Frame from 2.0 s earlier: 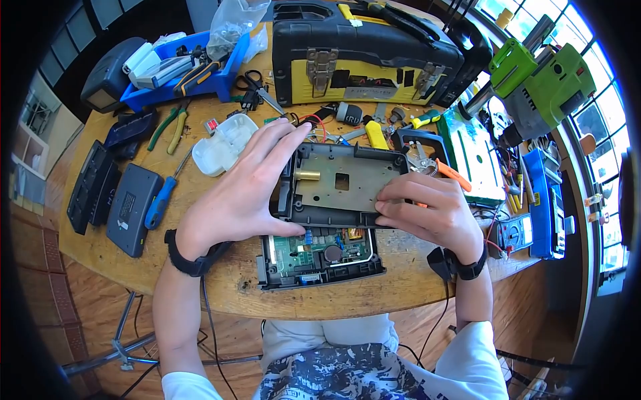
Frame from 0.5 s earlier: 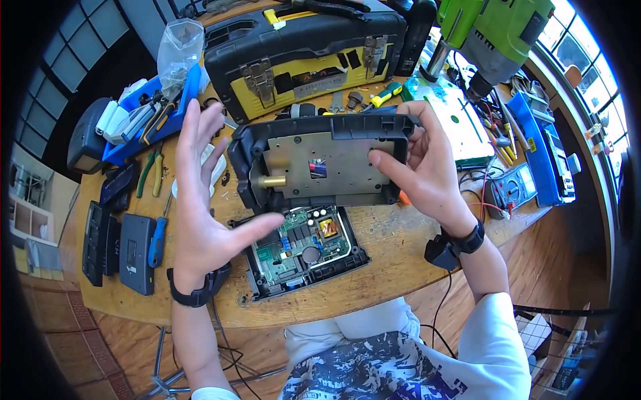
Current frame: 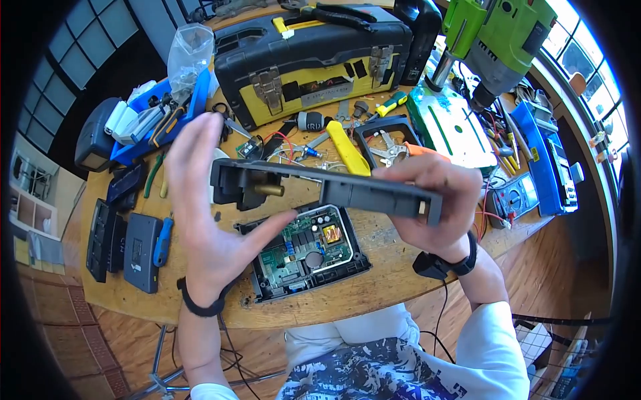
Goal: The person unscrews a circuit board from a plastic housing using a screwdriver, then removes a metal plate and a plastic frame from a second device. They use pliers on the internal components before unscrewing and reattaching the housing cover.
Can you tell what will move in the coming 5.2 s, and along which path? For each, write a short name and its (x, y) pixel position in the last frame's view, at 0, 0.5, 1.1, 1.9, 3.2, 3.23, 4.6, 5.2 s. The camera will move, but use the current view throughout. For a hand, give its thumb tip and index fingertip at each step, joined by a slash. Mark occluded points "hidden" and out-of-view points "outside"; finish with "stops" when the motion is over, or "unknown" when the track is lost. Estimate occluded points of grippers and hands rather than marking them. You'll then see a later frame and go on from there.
dark grey housing cover with metal inner plate: (322, 188) (337, 190) (239, 139) (179, 159) (176, 167) (176, 167) (184, 170) (183, 168)
black housing base with green circuit board: (306, 250) (306, 250) (306, 250) (296, 252) (295, 263) stops
green and yellow screwdriver: hidden hidden (351, 189) (351, 189) (350, 190) (350, 190) hidden (340, 197)
left hand: (279, 200)/(218, 122) (311, 200)/(326, 189) (223, 171)/(228, 139) (159, 173)/(164, 149) (158, 180)/(164, 158) (158, 180)/(164, 159) (183, 193)/(185, 170) (186, 199)/(188, 172)
right hand: (381, 200)/(411, 178) (388, 243)/(404, 256) (396, 161)/(391, 134) (344, 254)/(327, 221) (358, 196)/(351, 178) (359, 197)/(353, 179) (285, 171)/(284, 167) (284, 173)/(286, 167)

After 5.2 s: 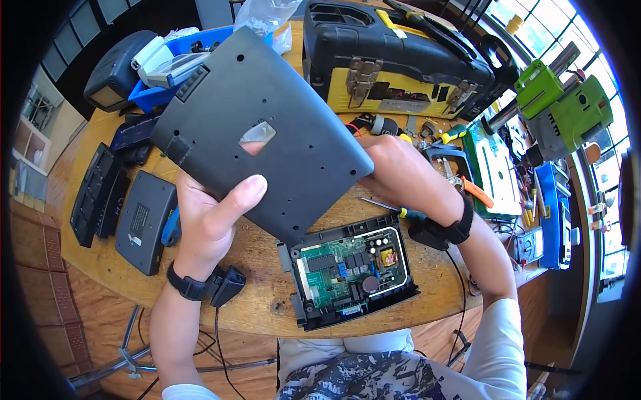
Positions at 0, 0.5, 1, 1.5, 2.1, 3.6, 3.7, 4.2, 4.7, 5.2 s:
dark grey housing cover with metal inner plate: (260, 138) (260, 138) (273, 152) (276, 166) (280, 168) (291, 215) (298, 222) (299, 234) (258, 162) (274, 174)
small dark screw: hidden hidden (356, 131) (300, 142) (312, 144) hidden hidden hidden hidden hidden
left hand: (257, 181)/(261, 145) (255, 177)/(259, 143) (272, 185)/(272, 155) (284, 201)/(284, 168) (289, 208)/(289, 176) (283, 223)/(285, 181) (293, 226)/(301, 187) (294, 227)/(311, 203) (294, 226)/(284, 179) (267, 176)/(262, 142)
right hand: (356, 175)/(360, 169) (355, 173)/(362, 168) (371, 139)/(364, 126) (315, 144)/(310, 135) (318, 150)/(326, 120) (345, 196)/(337, 164) (356, 215)/(350, 188) (373, 240)/(362, 221) (329, 209)/(338, 164) (366, 149)/(363, 121)

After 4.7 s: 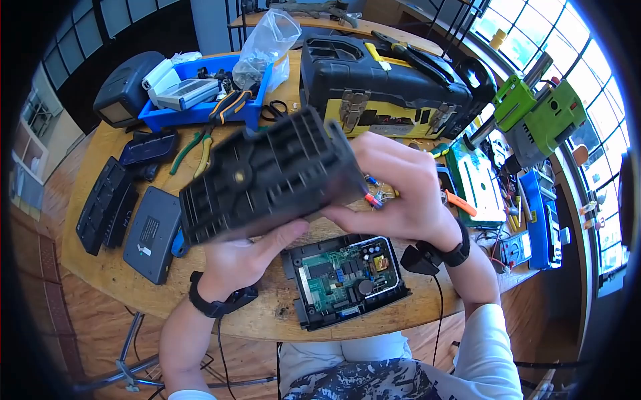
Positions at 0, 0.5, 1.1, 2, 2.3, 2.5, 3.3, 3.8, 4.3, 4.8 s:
dark grey housing cover with metal inner plate: (272, 178) (283, 189) (284, 193) (272, 189) (270, 191) (273, 193) (273, 202) (273, 195) (248, 171) (244, 171)
green and yellow screwdriver: (400, 228) (400, 228) (411, 218) (385, 197) (373, 194) (377, 203) (378, 207) (374, 203) (400, 178) (370, 214)
small dark screw: hidden hidden hidden (293, 179) (289, 182) (292, 189) (294, 194) (292, 189) (241, 143) (236, 141)
left hand: (299, 231)/(291, 193) (279, 189)/(273, 163) (275, 185)/(272, 165) (280, 193)/(272, 167) (282, 196)/(275, 170) (286, 199)/(281, 176) (292, 206)/(287, 186) (281, 197)/(277, 177) (214, 163)/(217, 140) (211, 161)/(210, 139)
right hand: (330, 213)/(336, 178) (357, 167)/(354, 145) (422, 224)/(417, 208) (397, 212)/(384, 186) (388, 216)/(387, 192) (380, 231)/(394, 194) (383, 232)/(382, 213) (373, 211)/(386, 193) (402, 185)/(403, 170) (378, 219)/(374, 204)

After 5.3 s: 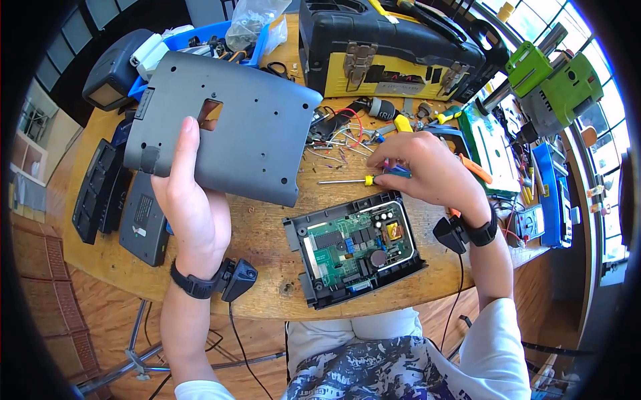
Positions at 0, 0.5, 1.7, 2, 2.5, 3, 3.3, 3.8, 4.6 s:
dark grey housing cover with metal inner plate: (222, 127) (216, 127) (206, 128) (210, 137) (203, 141) (206, 140) (204, 141) (218, 143) (235, 140)
small dark screw: (214, 94) (207, 97) (226, 104) hidden hidden hidden hidden hidden (235, 109)
small metal screw: hidden hidden (308, 152) (221, 161) (224, 157) (240, 158) (225, 166) (238, 158) hidden
left hand: (186, 124)/(183, 101) (180, 123)/(179, 103) (137, 142)/(189, 107) (151, 135)/(206, 109) (159, 130)/(213, 108) (167, 132)/(224, 110) (167, 138)/(229, 111) (173, 134)/(234, 119) (159, 129)/(196, 109)
right hand: (382, 180)/(376, 166) (374, 162)/(368, 151) (322, 157)/(322, 146) (240, 160)/(233, 152) (239, 156)/(233, 145) (252, 162)/(254, 139) (256, 170)/(256, 147) (258, 158)/(251, 150) (378, 146)/(387, 142)

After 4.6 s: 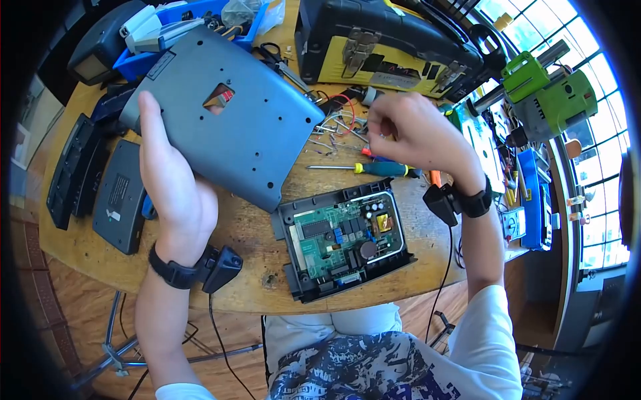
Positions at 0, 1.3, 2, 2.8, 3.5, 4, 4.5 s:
dark grey housing cover with metal inner plate: (225, 115) (215, 112) (215, 112) (213, 120) (210, 121) (218, 122) (221, 122)
small dark screw: (228, 81) (208, 80) (209, 80) (203, 87) (201, 88) (209, 89) (214, 89)
left hand: (143, 97)/(186, 79) (125, 106)/(163, 83) (123, 107)/(163, 81) (128, 108)/(161, 88) (131, 106)/(157, 89) (135, 106)/(164, 87) (138, 104)/(170, 86)
right hand: (374, 134)/(383, 132) (351, 148)/(338, 135) (366, 143)/(355, 129) (403, 181)/(399, 161) (413, 164)/(406, 152) (397, 151)/(401, 148) (413, 146)/(418, 144)

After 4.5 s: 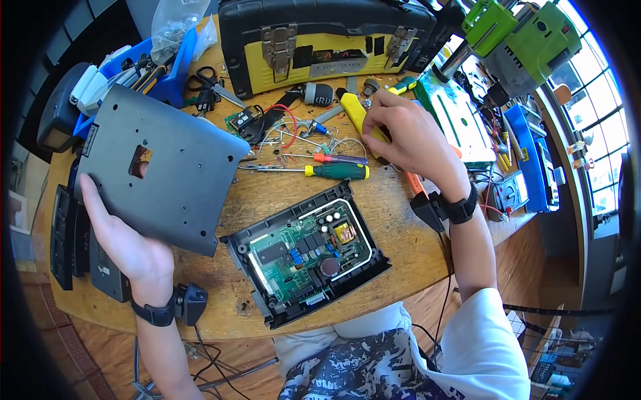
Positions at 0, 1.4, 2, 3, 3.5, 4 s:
small dark screw: (145, 141) (152, 143) (154, 142) stops
right hand: (368, 136)/(374, 132) (337, 163)/(345, 152) (337, 178)/(334, 171) (368, 132)/(369, 126) (352, 127)/(352, 121) (338, 137)/(336, 129)

